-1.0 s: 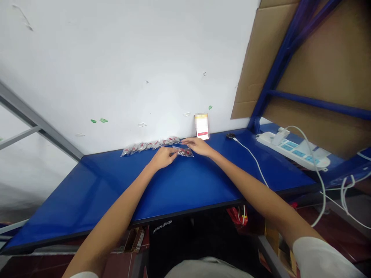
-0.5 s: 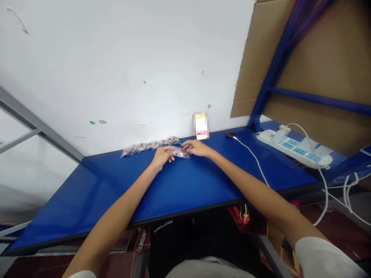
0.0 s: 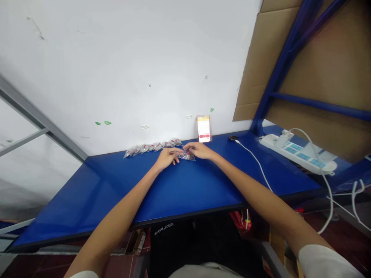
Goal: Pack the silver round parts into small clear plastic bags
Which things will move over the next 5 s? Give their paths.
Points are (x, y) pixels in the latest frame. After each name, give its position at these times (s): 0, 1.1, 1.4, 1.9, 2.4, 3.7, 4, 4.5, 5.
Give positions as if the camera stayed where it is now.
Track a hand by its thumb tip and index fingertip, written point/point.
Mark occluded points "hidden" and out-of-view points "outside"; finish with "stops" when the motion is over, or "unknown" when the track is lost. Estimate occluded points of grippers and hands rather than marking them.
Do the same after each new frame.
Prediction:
small clear plastic bag with red markings and silver parts: (185, 154) (182, 152) (179, 149) (181, 149) (183, 157) (183, 158) (182, 154) (184, 153) (182, 151)
left hand: (182, 153)/(184, 152) (179, 149)/(181, 145) (177, 147)/(180, 147) (175, 147)/(180, 146) (179, 157)/(182, 156) (180, 162)/(183, 161) (180, 162)/(182, 160) (180, 153)/(181, 156) (179, 153)/(179, 152)
right hand: (191, 151)/(183, 150) (181, 147)/(183, 147) (181, 148)/(181, 143) (182, 146)/(181, 148) (187, 155)/(187, 159) (188, 163)/(187, 161) (189, 157)/(187, 158) (188, 155)/(186, 153) (188, 153)/(185, 153)

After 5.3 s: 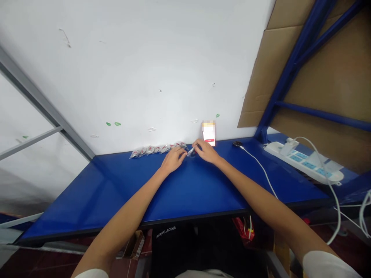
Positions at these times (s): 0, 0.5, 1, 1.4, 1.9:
left hand: (186, 154)/(187, 156) (186, 160)/(187, 162) (185, 162)/(186, 162) (181, 159)/(185, 159) (171, 158)/(172, 159)
right hand: (195, 147)/(193, 148) (188, 143)/(186, 145) (190, 140)/(187, 139) (191, 152)/(187, 153) (196, 153)/(188, 152)

